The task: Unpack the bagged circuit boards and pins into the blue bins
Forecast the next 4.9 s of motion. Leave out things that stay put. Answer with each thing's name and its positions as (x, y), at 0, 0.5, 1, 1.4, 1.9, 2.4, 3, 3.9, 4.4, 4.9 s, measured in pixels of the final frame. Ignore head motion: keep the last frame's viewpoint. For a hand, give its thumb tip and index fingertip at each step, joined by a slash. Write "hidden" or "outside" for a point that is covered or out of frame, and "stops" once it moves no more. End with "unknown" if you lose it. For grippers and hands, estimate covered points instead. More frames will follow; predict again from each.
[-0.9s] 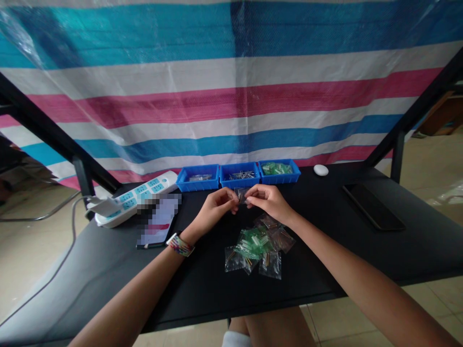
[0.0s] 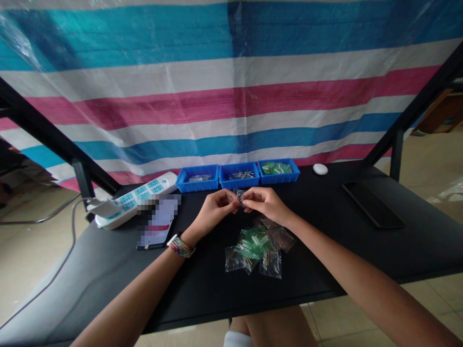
small clear bag of pins: (240, 198) (238, 195) (241, 200) (242, 195) (240, 196) (240, 197) (200, 175) hidden hidden hidden
small clear bag of pins: (263, 223) (263, 223) (263, 223) (263, 223) (263, 223) (263, 223) (262, 222) (251, 208) (241, 202) (242, 201)
left hand: (242, 202)/(237, 204) (233, 192)/(239, 214) (240, 200)/(241, 205) (239, 199)/(240, 200) (235, 193)/(233, 214) (235, 197)/(238, 198) (198, 177)/(202, 176) (235, 195)/(237, 194) (246, 206)/(242, 211) (244, 202)/(239, 210)
right hand: (241, 204)/(243, 201) (248, 196)/(243, 198) (253, 196)/(238, 195) (243, 204)/(240, 192) (247, 197)/(246, 199) (252, 198)/(242, 199) (260, 220)/(260, 216) (250, 202)/(251, 200) (245, 202)/(247, 201) (245, 202)/(246, 198)

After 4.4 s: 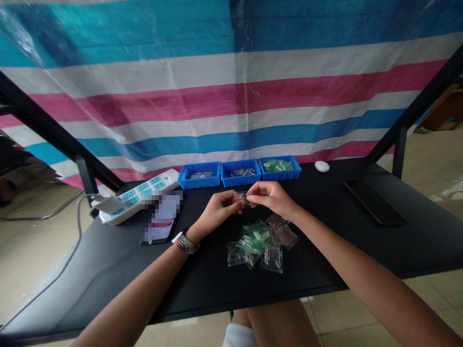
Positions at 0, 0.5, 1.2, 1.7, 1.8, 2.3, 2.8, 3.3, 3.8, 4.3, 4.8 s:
small clear bag of pins: (243, 199) (244, 198) (244, 196) (245, 198) (245, 198) (245, 189) (240, 193) (203, 177) hidden hidden hidden
bag of green circuit boards: (258, 232) (258, 232) (258, 232) (258, 232) (258, 232) (258, 232) (258, 232) (256, 234) (252, 203) (244, 195) (245, 197)
left hand: (248, 202)/(243, 207) (246, 199)/(240, 207) (243, 197)/(242, 201) (243, 197)/(245, 196) (241, 197)/(245, 195) (234, 191)/(237, 192) (238, 192)/(236, 196) (199, 173)/(206, 171) (238, 193)/(240, 201) (246, 200)/(240, 202) (240, 192)/(244, 209)
right hand: (246, 199)/(249, 197) (247, 199)/(248, 195) (253, 196)/(242, 200) (251, 184)/(248, 195) (250, 187)/(248, 196) (249, 190)/(251, 183) (249, 199)/(241, 199) (259, 245)/(253, 229) (245, 201)/(255, 198) (245, 200)/(248, 196) (246, 198)/(246, 199)

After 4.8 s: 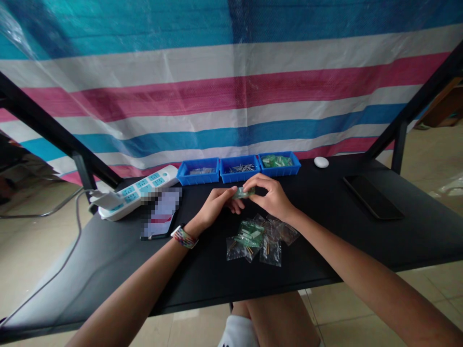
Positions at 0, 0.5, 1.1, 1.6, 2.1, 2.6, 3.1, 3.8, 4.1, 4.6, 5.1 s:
bag of green circuit boards: (243, 193) (242, 189) (242, 196) (246, 183) (241, 189) (244, 190) (292, 151) (280, 160) stops
bag of green circuit boards: (251, 233) (251, 233) (251, 233) (251, 233) (251, 233) (251, 233) (251, 233) (254, 234) (252, 229) (245, 209) (240, 191)
left hand: (238, 188)/(242, 204) (240, 191)/(238, 195) (240, 196)/(243, 192) (233, 183)/(239, 201) (242, 194)/(242, 194) (246, 196)/(243, 195) (239, 190)/(240, 193) (254, 239)/(259, 221) (249, 238)/(258, 222) (247, 210)/(241, 204) (239, 190)/(230, 192)
right hand: (244, 194)/(245, 195) (252, 183)/(251, 178) (247, 192)/(244, 187) (248, 187)/(249, 183) (251, 194)/(240, 195) (245, 190)/(246, 189) (294, 154)/(292, 149) (287, 165)/(284, 156) (284, 167)/(280, 156) (276, 170)/(268, 163) (243, 194)/(244, 189)

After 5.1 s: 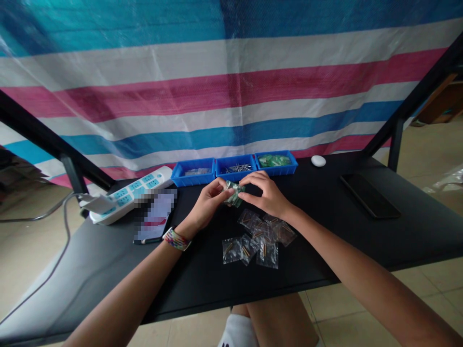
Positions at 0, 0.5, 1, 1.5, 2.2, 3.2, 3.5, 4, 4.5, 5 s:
bag of green circuit boards: (234, 194) (236, 188) (237, 190) (237, 188) (275, 154) (272, 160) stops
small clear bag of pins: (250, 220) (250, 220) (250, 220) (250, 220) (250, 220) (248, 209) (245, 201) (236, 192) (237, 197) (240, 189)
left hand: (235, 191)/(226, 193) (225, 183)/(223, 204) (231, 186)/(236, 194) (236, 191)/(235, 192) (233, 191)/(232, 193) (243, 212)/(251, 201) (244, 207)/(244, 193) (239, 197)/(233, 184) (235, 189)/(236, 202) (238, 193)/(231, 195)
right hand: (239, 195)/(240, 190) (241, 190)/(243, 191) (245, 190)/(238, 194) (244, 186)/(243, 171) (277, 154)/(277, 150) (272, 167)/(268, 165) (273, 168)/(266, 162) (240, 197)/(241, 195) (244, 194)/(240, 198) (250, 181)/(244, 176)

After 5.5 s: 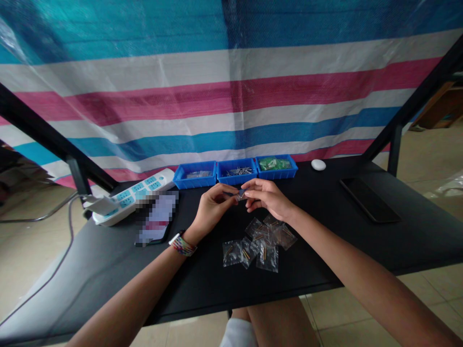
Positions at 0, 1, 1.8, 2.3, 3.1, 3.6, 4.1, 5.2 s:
small clear bag of pins: (240, 196) (224, 180) (196, 175) hidden hidden hidden hidden hidden
small clear bag of pins: (272, 223) (272, 223) (269, 215) (242, 196) (237, 197) (238, 194) (240, 192) (197, 178)
left hand: (239, 198)/(237, 194) (222, 184)/(218, 183) (206, 179)/(211, 176) (245, 205)/(241, 206) (230, 189)/(236, 206) (235, 193)/(238, 199) (227, 187)/(231, 211) (195, 175)/(193, 173)
right hand: (244, 193)/(243, 189) (257, 205)/(252, 204) (269, 209)/(266, 208) (247, 189)/(247, 183) (245, 195)/(240, 195) (244, 189)/(242, 185) (243, 189)/(243, 189) (285, 215)/(285, 206)

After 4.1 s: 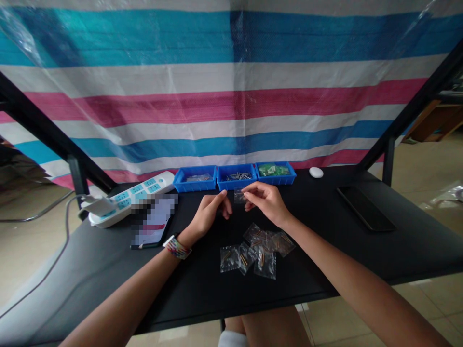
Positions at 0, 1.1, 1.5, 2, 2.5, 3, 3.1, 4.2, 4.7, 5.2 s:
small clear bag of pins: (240, 197) (197, 182) hidden hidden hidden hidden hidden hidden hidden hidden
small clear bag of pins: hidden (282, 219) (257, 210) (238, 202) (238, 201) (239, 198) (239, 199) (231, 196) (201, 180) (195, 180)
left hand: (227, 191)/(231, 215) (196, 179)/(194, 176) (219, 189)/(218, 188) (239, 205)/(234, 214) (231, 194)/(235, 211) (235, 200)/(233, 203) (235, 200)/(233, 201) (229, 196)/(232, 206) (201, 179)/(206, 184) (207, 185)/(213, 180)
right hand: (243, 194)/(243, 194) (284, 221)/(284, 212) (258, 216)/(266, 208) (240, 202)/(243, 201) (243, 201)/(245, 200) (250, 189)/(248, 186) (249, 185)/(247, 190) (245, 206)/(231, 207) (251, 233)/(251, 227) (255, 230)/(255, 228)

